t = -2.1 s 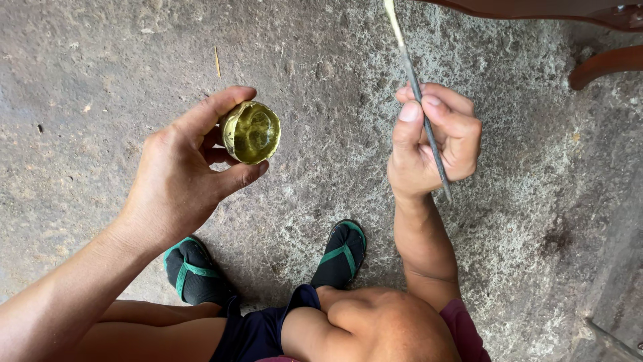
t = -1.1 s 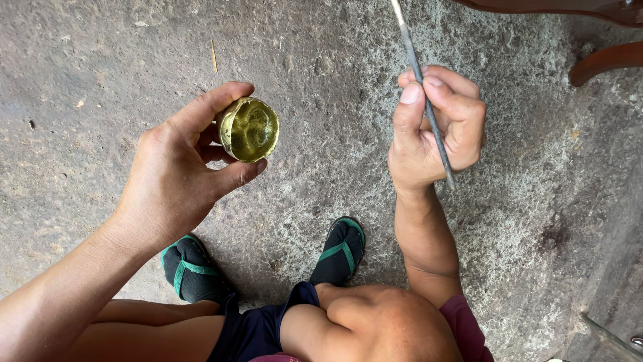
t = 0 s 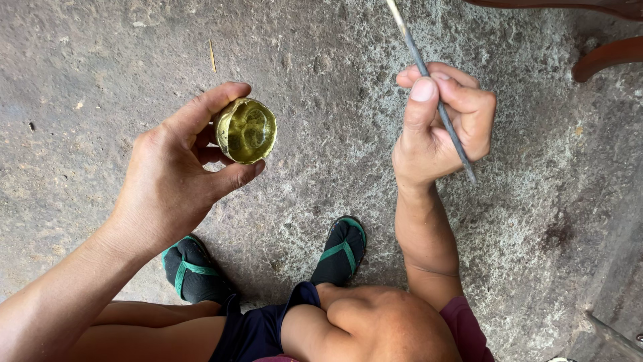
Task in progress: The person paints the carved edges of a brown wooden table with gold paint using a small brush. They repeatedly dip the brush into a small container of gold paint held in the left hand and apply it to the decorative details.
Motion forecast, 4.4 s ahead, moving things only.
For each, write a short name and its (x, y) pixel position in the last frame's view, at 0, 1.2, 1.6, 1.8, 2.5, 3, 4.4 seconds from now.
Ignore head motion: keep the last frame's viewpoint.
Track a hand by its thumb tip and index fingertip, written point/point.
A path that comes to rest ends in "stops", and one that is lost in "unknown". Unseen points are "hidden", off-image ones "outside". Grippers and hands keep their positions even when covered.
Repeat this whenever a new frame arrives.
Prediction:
small cup of gold paint: (246, 131) (245, 129) (247, 128) (246, 128) (245, 130) (247, 130) (215, 154)
thin grey paintbrush: (431, 86) (448, 84) (451, 88) (450, 94) (456, 89) (430, 94) (509, 189)
left hand: (259, 166)/(242, 87) (259, 165)/(241, 85) (259, 165)/(243, 85) (260, 165)/(243, 85) (259, 166)/(241, 86) (258, 167)/(242, 86) (229, 190)/(215, 116)
right hand: (429, 83)/(441, 86) (439, 72)/(449, 76) (437, 72)/(450, 74) (437, 73)/(451, 75) (448, 72)/(458, 79) (419, 70)/(433, 75) (497, 185)/(514, 168)

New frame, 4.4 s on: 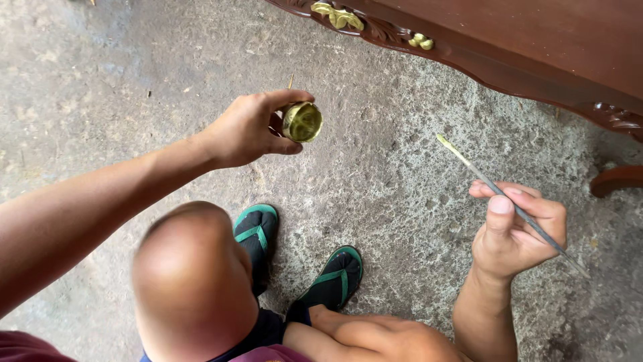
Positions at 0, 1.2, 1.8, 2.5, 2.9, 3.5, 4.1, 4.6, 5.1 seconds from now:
small cup of gold paint: (301, 122) (358, 155) (359, 158) (361, 159) (362, 162) (361, 162) (360, 162) (380, 148) (369, 148)
thin grey paintbrush: (511, 205) (457, 120) (473, 117) (486, 121) (473, 118) (477, 127) (481, 140) (482, 231) (520, 237)
left hand: (300, 151)/(312, 97) (355, 176)/(364, 134) (356, 178)/(365, 136) (358, 179)/(366, 136) (359, 182)/(368, 141) (358, 183)/(367, 141) (358, 183)/(367, 141) (376, 173)/(395, 126) (358, 175)/(382, 128)
right hand: (503, 197)/(519, 194) (443, 104)/(459, 102) (452, 92)/(477, 110) (462, 90)/(490, 115) (455, 88)/(478, 111) (464, 100)/(485, 122) (465, 109)/(488, 134) (462, 212)/(475, 206) (494, 218)/(508, 211)

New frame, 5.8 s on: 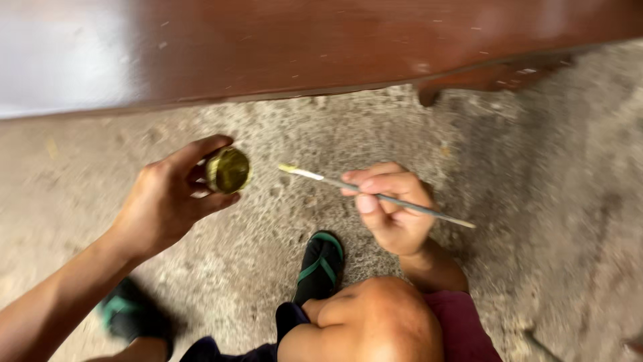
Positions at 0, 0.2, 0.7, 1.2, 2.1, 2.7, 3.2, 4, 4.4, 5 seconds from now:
small cup of gold paint: (228, 170) (231, 180) (246, 171) (256, 175) (252, 169) (241, 174) (243, 165) (237, 160) stops
thin grey paintbrush: (376, 196) (359, 218) (318, 209) (307, 207) (326, 214) (312, 206) (338, 181) (329, 143) (331, 142) (338, 139)
left hand: (234, 200)/(228, 142) (233, 206)/(228, 149) (254, 198)/(244, 143) (261, 203)/(253, 144) (257, 194)/(248, 139) (248, 197)/(238, 142) (253, 194)/(237, 136) (248, 188)/(230, 131) stops
right hand: (353, 188)/(360, 176) (333, 212)/(339, 199) (300, 203)/(304, 197) (270, 184)/(279, 179) (299, 195)/(312, 189) (273, 188)/(285, 181) (327, 166)/(334, 165) (328, 153)/(340, 144) (328, 148)/(339, 139) (335, 143)/(348, 134)

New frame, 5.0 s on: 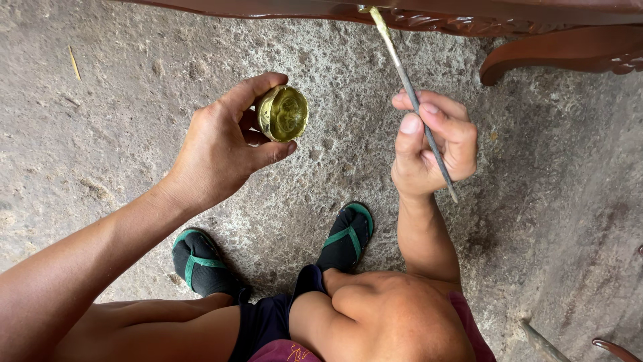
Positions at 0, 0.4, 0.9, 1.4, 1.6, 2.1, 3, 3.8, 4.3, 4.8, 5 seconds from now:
small cup of gold paint: (282, 114) (282, 115) (281, 126) (282, 131) (281, 131) (280, 131) (280, 130) (282, 128) (285, 128) stops
thin grey paintbrush: (415, 105) (409, 104) (421, 127) (392, 87) (392, 79) (412, 67) (346, 106) (389, 99) (397, 114) (380, 182) (362, 185)
left hand: (291, 147)/(280, 76) (291, 149)/(280, 79) (287, 157)/(277, 90) (287, 161)/(277, 95) (286, 161)/(276, 96) (287, 161)/(277, 94) (286, 161)/(276, 95) (288, 160)/(280, 93) (288, 159)/(284, 93) stops
right hand: (410, 109)/(430, 99) (408, 108)/(427, 98) (415, 111)/(443, 109) (379, 59)/(416, 62) (382, 55)/(416, 57) (421, 44)/(437, 48) (327, 79)/(367, 77) (381, 84)/(414, 79) (399, 103)/(425, 94) (365, 168)/(383, 158) (331, 160)/(341, 156)

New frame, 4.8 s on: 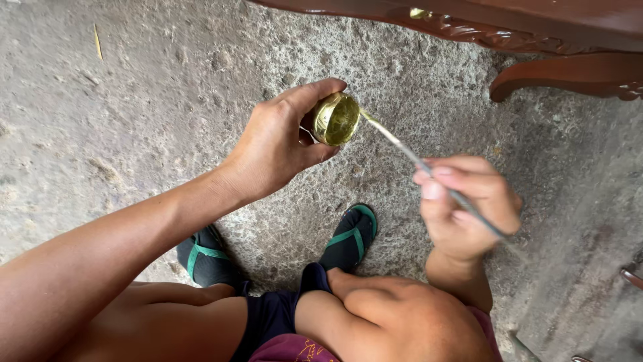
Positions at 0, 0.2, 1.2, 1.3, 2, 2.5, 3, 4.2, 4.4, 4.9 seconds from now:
small cup of gold paint: (336, 119) (339, 117) (340, 116) (340, 116) (368, 113) (415, 115) (425, 111) (419, 114) (417, 115) (412, 116)
thin grey paintbrush: (442, 183) (421, 184) (452, 144) (453, 147) (543, 183) (521, 200) (488, 145) (489, 132) (484, 131) (481, 132)
left hand: (337, 145)/(341, 81) (337, 147)/(342, 82) (339, 146)/(344, 79) (339, 147)/(342, 78) (368, 144)/(378, 81) (417, 139)/(416, 98) (426, 134)/(425, 93) (423, 128)/(415, 100) (421, 126)/(413, 101) (415, 129)/(408, 102)
right hand: (429, 168)/(447, 161) (391, 156)/(404, 153) (450, 139)/(450, 143) (456, 143)/(455, 145) (556, 182)/(552, 173) (524, 216)/(525, 217) (486, 147)/(487, 149) (484, 132)/(493, 135) (478, 132)/(488, 136) (474, 134)/(484, 137)

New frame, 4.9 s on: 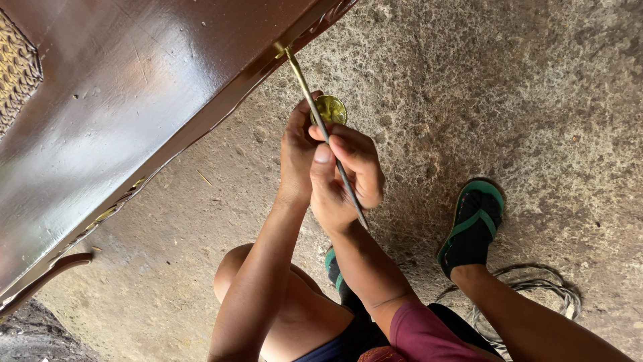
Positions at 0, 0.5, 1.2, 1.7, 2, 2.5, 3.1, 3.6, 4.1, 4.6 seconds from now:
small cup of gold paint: (330, 112) (326, 112) (323, 110) (319, 111) (319, 111) (320, 110) (319, 110) (319, 113) (320, 112) (301, 128)
thin grey paintbrush: (328, 139) (327, 138) (320, 137) (324, 134) (330, 139) (349, 118) (344, 117) (346, 114) (381, 136) (367, 172)
left hand: (336, 127)/(318, 99) (345, 131)/(315, 96) (340, 129)/(312, 94) (339, 130)/(309, 92) (339, 131)/(308, 91) (336, 129)/(307, 89) (336, 129)/(307, 90) (335, 131)/(306, 92) (339, 128)/(306, 88) (321, 140)/(281, 101)
right hand: (321, 151)/(334, 141) (320, 149)/(333, 141) (313, 143)/(325, 140) (319, 150)/(332, 139) (327, 153)/(341, 143) (359, 128)/(362, 124) (351, 123)/(358, 118) (357, 123)/(362, 119) (382, 147)/(386, 138) (350, 161)/(354, 157)

